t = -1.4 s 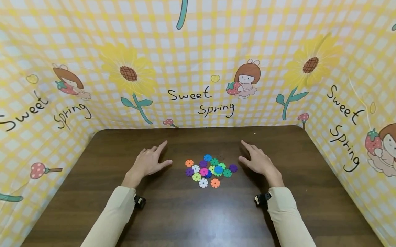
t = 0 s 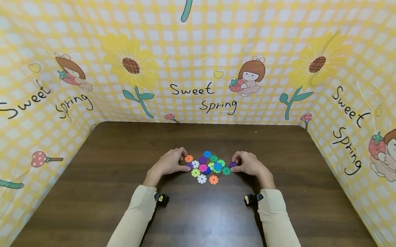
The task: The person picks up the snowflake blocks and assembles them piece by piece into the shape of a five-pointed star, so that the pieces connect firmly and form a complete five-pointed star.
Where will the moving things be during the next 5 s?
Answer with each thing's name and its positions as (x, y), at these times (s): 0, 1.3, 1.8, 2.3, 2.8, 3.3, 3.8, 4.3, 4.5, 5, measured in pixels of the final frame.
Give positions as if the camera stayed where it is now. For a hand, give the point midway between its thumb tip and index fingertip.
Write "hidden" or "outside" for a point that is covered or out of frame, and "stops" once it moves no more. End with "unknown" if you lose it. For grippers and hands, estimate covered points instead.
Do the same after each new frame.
purple snowflake block: (189, 167) (192, 166) (199, 164) (204, 162) stops
purple snowflake block: (233, 165) (220, 162) (214, 162) (213, 160) (213, 158) (213, 159) (213, 160) (211, 160) stops
left hand: (182, 162) (188, 165) (195, 165) (199, 162) stops
right hand: (225, 166) (212, 166) (207, 164) (206, 162) (207, 159) (207, 160) (206, 161) (210, 160) (209, 162) (210, 166)

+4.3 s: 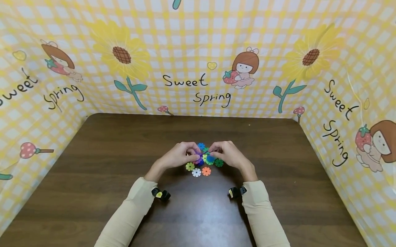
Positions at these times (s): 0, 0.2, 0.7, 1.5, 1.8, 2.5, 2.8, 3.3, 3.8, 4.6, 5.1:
purple snowflake block: (199, 156) (199, 156) (198, 155) (197, 155) (198, 154) (198, 154) (198, 154) (199, 154) (201, 152) (221, 137) (227, 140)
purple snowflake block: (204, 153) (203, 153) (202, 153) (202, 151) (202, 151) (202, 151) (203, 151) (203, 151) (206, 147) (226, 134) (233, 138)
blue snowflake block: (210, 158) (210, 159) (211, 159) (207, 155) (206, 154) (206, 152) (206, 153) (206, 152) (209, 149) (227, 138) (233, 141)
left hand: (194, 156) (193, 156) (192, 154) (191, 152) (191, 152) (191, 152) (191, 153) (193, 152) (191, 151) (185, 153) (182, 153)
right hand: (203, 153) (202, 155) (203, 159) (201, 156) (201, 154) (200, 152) (200, 153) (201, 154) (204, 151) (221, 139) (228, 142)

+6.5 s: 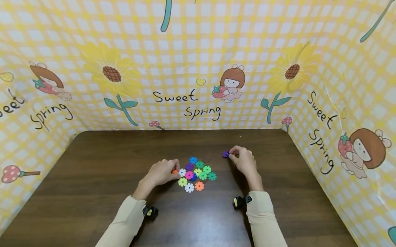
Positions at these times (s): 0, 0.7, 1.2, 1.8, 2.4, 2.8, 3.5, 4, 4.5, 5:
orange snowflake block: (175, 172) (177, 179) (182, 180) (187, 180) (187, 179) (188, 176) (189, 168) stops
light green snowflake block: (207, 170) (207, 170) (207, 170) (204, 174) (202, 174) (199, 173) (198, 168) (197, 165) stops
left hand: (173, 173) (176, 176) (180, 174) (184, 179) (183, 180) (183, 177) (183, 166) stops
right hand: (222, 154) (210, 161) (200, 167) (196, 174) (194, 177) (193, 175) (192, 169) stops

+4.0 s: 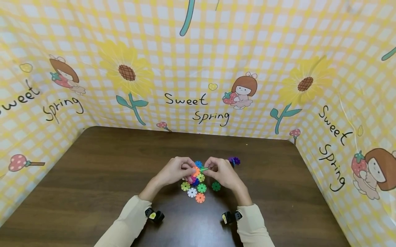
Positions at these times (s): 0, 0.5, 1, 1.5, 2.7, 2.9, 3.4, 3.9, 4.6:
dark green snowflake block: (216, 187) (216, 187) (216, 187) (216, 187) (216, 184) (214, 179) (209, 172) (205, 171) (203, 169)
right hand: (198, 170) (198, 173) (197, 170) (198, 169) (209, 182) (207, 178) (204, 175) (199, 174) (197, 171)

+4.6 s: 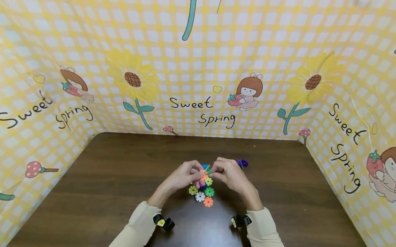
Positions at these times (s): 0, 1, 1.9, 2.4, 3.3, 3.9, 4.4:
orange snowflake block: (204, 174) (224, 168) (242, 172) stops
light green snowflake block: (207, 169) (230, 164) (246, 166) stops
dark green snowflake block: (210, 172) (232, 167) (249, 170) stops
white snowflake block: hidden (193, 179) (190, 181) (190, 180) (197, 183) stops
dark green snowflake block: (211, 173) (211, 173) (211, 173) (211, 173) (213, 178) (219, 180) (221, 183)
left hand: (198, 172) (187, 175) (187, 181) (187, 180) (192, 182) stops
right hand: (204, 174) (225, 168) (243, 168) (222, 169) (203, 177) (211, 181) (213, 182)

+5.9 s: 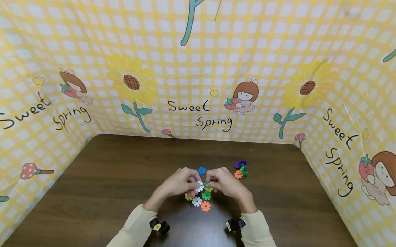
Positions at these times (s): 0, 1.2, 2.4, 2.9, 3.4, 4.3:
white snowflake block: (200, 186) (198, 181) (199, 181) (200, 181) (199, 182) (215, 176)
dark green snowflake block: (206, 184) (202, 175) (203, 176) (203, 176) (203, 176) (219, 171)
green snowflake block: (207, 196) (209, 192) (208, 179) (206, 179) (205, 180) (221, 173)
right hand: (200, 184) (201, 191) (201, 179) (200, 181) (200, 181) (216, 175)

